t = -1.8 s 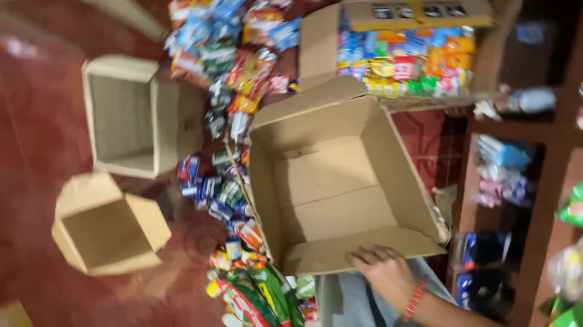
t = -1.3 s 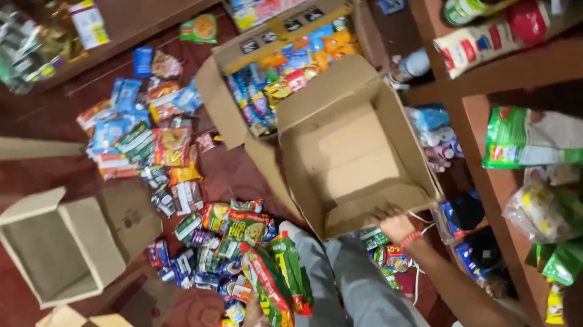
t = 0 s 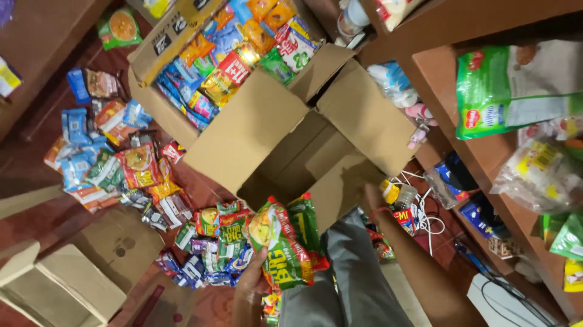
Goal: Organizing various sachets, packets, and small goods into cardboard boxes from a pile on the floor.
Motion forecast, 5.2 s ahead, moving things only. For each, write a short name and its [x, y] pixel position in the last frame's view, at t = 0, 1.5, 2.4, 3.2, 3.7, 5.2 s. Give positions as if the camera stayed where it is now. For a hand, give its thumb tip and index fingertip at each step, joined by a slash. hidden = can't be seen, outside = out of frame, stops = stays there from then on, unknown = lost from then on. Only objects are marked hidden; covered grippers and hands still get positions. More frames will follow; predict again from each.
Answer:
large open brown cardboard box: [305, 150] [315, 151] [334, 154] [334, 154] [370, 240] [315, 226]
green and red noodle packet: [278, 245] [277, 242] [319, 253] outside outside [298, 176]
green and red noodle packet: [308, 231] [305, 225] hidden hidden hidden [309, 181]
left hand: [265, 249]/[274, 238] [265, 246]/[275, 235] [312, 260]/[300, 228] outside/[321, 292] [327, 254]/[323, 223] [297, 201]/[307, 189]
right hand: [364, 182]/[362, 175] [387, 190]/[389, 185] [367, 223]/[338, 214] outside outside [305, 184]/[319, 179]

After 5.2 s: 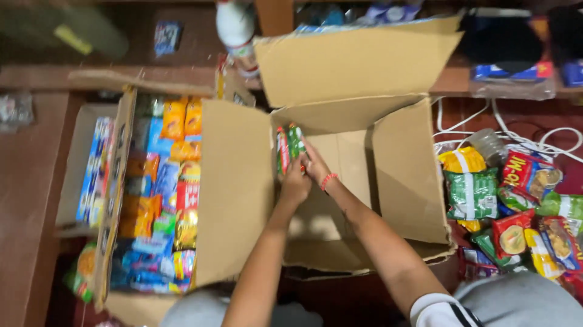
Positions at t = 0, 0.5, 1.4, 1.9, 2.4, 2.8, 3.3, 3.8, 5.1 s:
large open brown cardboard box: [346, 177] [332, 184] [344, 184] stops
green and red noodle packet: [282, 151] [280, 154] [277, 150] [277, 145] [281, 143] [290, 149] [286, 148] [291, 162] [391, 239]
green and red noodle packet: [296, 145] [297, 153] [293, 150] [310, 153] [308, 139] [306, 152] [300, 151] [313, 172] [407, 244]
left hand: [304, 172]/[302, 153] [296, 184]/[300, 162] [295, 183]/[288, 144] [288, 175]/[281, 158] [292, 177]/[282, 156] [301, 187]/[285, 161] [304, 175]/[302, 145] [291, 185]/[301, 177] [458, 282]/[486, 277]
right hand: [299, 154]/[302, 135] [365, 202]/[368, 192] [348, 163]/[347, 149] [312, 158]/[325, 158] [311, 165]/[322, 147] [301, 159]/[316, 143] [287, 184]/[299, 152] [361, 226]/[356, 200] outside

